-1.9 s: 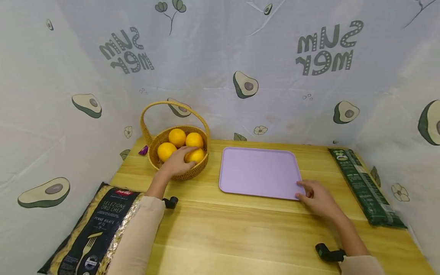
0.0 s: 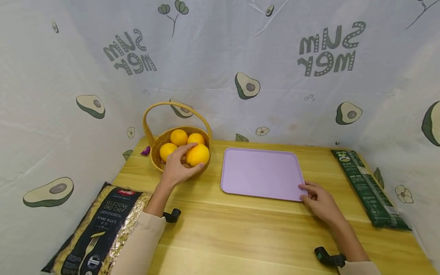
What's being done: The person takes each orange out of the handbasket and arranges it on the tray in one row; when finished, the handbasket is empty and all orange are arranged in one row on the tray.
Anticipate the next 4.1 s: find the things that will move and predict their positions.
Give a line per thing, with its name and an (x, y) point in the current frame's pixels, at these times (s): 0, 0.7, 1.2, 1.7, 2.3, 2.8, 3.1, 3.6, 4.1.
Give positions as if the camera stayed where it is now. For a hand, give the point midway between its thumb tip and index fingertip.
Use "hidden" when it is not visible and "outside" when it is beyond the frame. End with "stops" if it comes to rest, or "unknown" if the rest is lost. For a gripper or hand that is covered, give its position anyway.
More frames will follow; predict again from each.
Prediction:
orange: (198, 155) (232, 163) (236, 164) (234, 162) (232, 164) (233, 166) stops
left hand: (208, 154) (244, 162) (247, 162) (245, 161) (245, 163) (246, 165) (245, 165) (242, 167) (222, 162)

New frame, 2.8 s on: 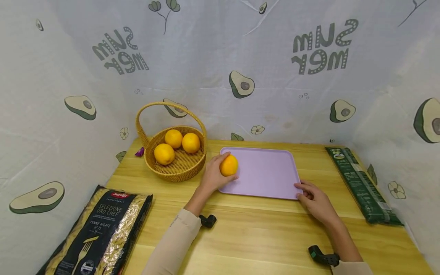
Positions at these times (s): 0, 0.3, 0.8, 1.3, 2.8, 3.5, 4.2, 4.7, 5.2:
orange: (164, 154) (164, 154) (164, 154) (164, 154) (167, 153) (171, 154) (177, 154) (194, 156) (229, 157)
left hand: (242, 165) (240, 164) (238, 167) (217, 162) (176, 151) (181, 153) (188, 151) (204, 155) (240, 156)

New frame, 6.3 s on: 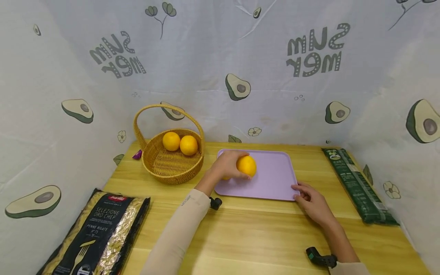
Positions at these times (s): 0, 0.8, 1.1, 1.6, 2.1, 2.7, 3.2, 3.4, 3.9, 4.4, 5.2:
orange: (188, 145) (188, 145) (188, 145) (188, 145) (188, 145) (188, 144) (191, 145) (191, 147) (189, 152) (185, 153) (196, 158)
left hand: (258, 167) (257, 171) (255, 169) (241, 166) (211, 156) (197, 143) (198, 144) (200, 146) (199, 151) (195, 151) (207, 157)

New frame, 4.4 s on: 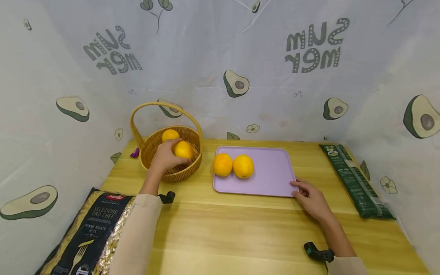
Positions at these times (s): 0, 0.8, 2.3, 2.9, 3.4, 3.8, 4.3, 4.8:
orange: (183, 151) (195, 156) (266, 163) (266, 168) (266, 167) (268, 169) (273, 169) (273, 169)
left hand: (193, 149) (206, 155) (278, 162) (278, 167) (278, 167) (275, 166) (243, 161) (199, 144)

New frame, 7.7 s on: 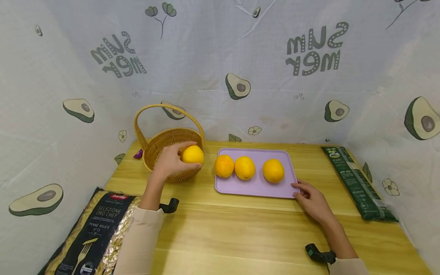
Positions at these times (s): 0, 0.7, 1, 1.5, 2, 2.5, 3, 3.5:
orange: (192, 157) (230, 158) (251, 157) (282, 159) (303, 163) (290, 164) (289, 170) (289, 171)
left hand: (206, 155) (243, 157) (264, 156) (296, 158) (315, 162) (303, 164) (301, 172) (300, 173)

